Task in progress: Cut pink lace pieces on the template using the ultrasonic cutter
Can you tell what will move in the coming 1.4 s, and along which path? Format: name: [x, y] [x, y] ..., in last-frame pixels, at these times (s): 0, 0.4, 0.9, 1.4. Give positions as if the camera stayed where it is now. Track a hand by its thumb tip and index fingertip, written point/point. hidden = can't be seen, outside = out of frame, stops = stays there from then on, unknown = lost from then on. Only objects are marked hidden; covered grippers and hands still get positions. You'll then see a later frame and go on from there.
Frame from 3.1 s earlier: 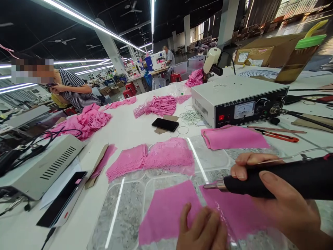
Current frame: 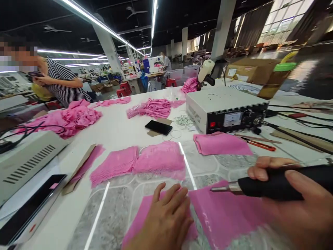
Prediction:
black ultrasonic cutter handpiece: [284, 183] [301, 182] [296, 181] [319, 179]
left hand: [189, 215]/[191, 202] [198, 220]/[198, 202] [197, 218]/[196, 202] [193, 214]/[194, 200]
right hand: [274, 170]/[277, 171] [272, 171]/[268, 171] [259, 169]/[257, 171] [289, 168]/[282, 168]

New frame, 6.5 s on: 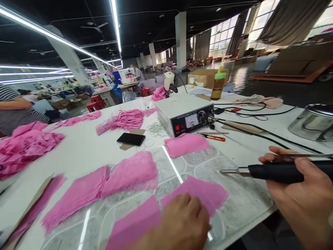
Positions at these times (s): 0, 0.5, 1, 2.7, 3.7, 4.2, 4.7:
black ultrasonic cutter handpiece: [286, 172] [244, 179] [244, 179] hidden hidden hidden hidden
pink layered lace panel: [134, 224] [134, 224] [134, 224] outside [84, 201] [84, 200] [69, 206]
pink layered lace panel: [200, 194] [189, 226] [131, 249] outside [78, 200] [77, 200] [65, 210]
left hand: [209, 219]/[201, 218] [206, 183]/[209, 183] [120, 208]/[117, 212] outside [79, 216]/[78, 200] [77, 216]/[86, 202] [114, 194]/[116, 195]

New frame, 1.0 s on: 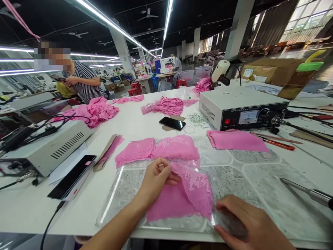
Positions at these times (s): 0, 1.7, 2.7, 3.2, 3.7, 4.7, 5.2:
pink layered lace panel: [169, 203] [176, 190] [139, 154] [140, 153] [131, 153] hidden hidden
pink layered lace panel: [194, 189] [174, 187] [138, 151] [139, 150] [132, 153] stops
pink lace piece: hidden hidden hidden [175, 150] [173, 149] [168, 189] [167, 183]
left hand: [176, 164]/[169, 167] [144, 191]/[149, 196] [133, 163]/[133, 152] [132, 162]/[137, 156] [159, 157]/[159, 159] [149, 171]/[150, 175] [156, 211]/[164, 208]
right hand: [221, 217]/[220, 214] [196, 186]/[204, 194] [147, 152]/[149, 150] [155, 149]/[155, 148] [191, 165]/[189, 165] [172, 159]/[170, 163] [170, 201]/[172, 206]

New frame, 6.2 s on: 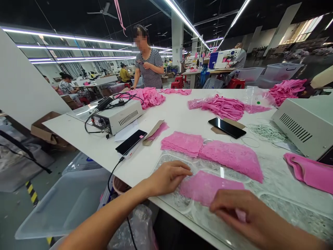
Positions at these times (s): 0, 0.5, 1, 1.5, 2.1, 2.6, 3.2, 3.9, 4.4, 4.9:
pink lace piece: [232, 158] [238, 153] [240, 152] [231, 154] [251, 155] outside hidden hidden hidden hidden
left hand: [185, 175]/[195, 179] [195, 159]/[202, 159] [199, 153]/[200, 154] [207, 153]/[208, 153] [224, 154]/[218, 149] [257, 168]/[260, 168] [308, 249]/outside [313, 172]/[308, 163] [305, 167]/[302, 160] [308, 163]/[304, 156]
right hand: [216, 212]/[217, 227] [205, 153]/[208, 155] [202, 152]/[208, 155] [220, 141]/[224, 147] [238, 135]/[236, 140] outside outside outside outside [314, 175]/[322, 176]

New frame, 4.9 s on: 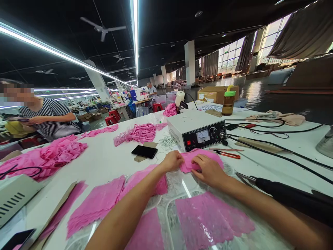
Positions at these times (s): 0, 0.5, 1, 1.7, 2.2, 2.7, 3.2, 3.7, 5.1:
sheer pink fabric piece: [198, 160] [196, 159] [200, 160] [206, 214] [221, 213] [197, 206] [195, 207] [191, 205] [213, 227]
left hand: [186, 160]/[185, 155] [188, 161]/[186, 154] [189, 166]/[189, 167] [187, 229]/[199, 232] [225, 235]/[225, 236] [239, 220]/[244, 228] [236, 219]/[241, 233] [235, 217]/[243, 233] [177, 183]/[173, 192]
right hand: [190, 167]/[193, 165] [191, 161]/[194, 162] [204, 168]/[198, 167] [240, 215]/[231, 219] [248, 214]/[241, 216] [251, 212]/[246, 215] [256, 222]/[256, 228] [245, 214]/[250, 224] [248, 222]/[254, 228]

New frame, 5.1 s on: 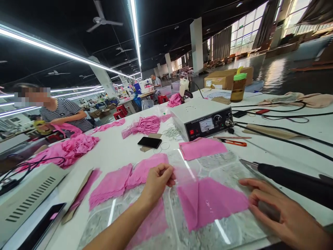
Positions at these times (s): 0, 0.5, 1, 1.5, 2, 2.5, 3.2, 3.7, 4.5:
sheer pink fabric piece: [188, 193] [160, 207] [153, 217] [145, 220] [145, 223] [151, 221] [146, 219] [145, 221] [145, 216]
left hand: [176, 168]/[173, 176] [143, 184]/[144, 193] [128, 213]/[129, 219] [117, 234]/[122, 236] outside/[117, 247] [136, 216]/[137, 217] [126, 229]/[132, 212] [122, 245]/[132, 225] [136, 242]/[146, 228]
right hand: [245, 203]/[252, 209] [191, 218]/[192, 219] [177, 194]/[176, 196] [166, 191]/[167, 196] [161, 193]/[157, 194] [162, 198]/[158, 197] [165, 200]/[155, 205] [169, 214]/[172, 228] [197, 195]/[197, 202]

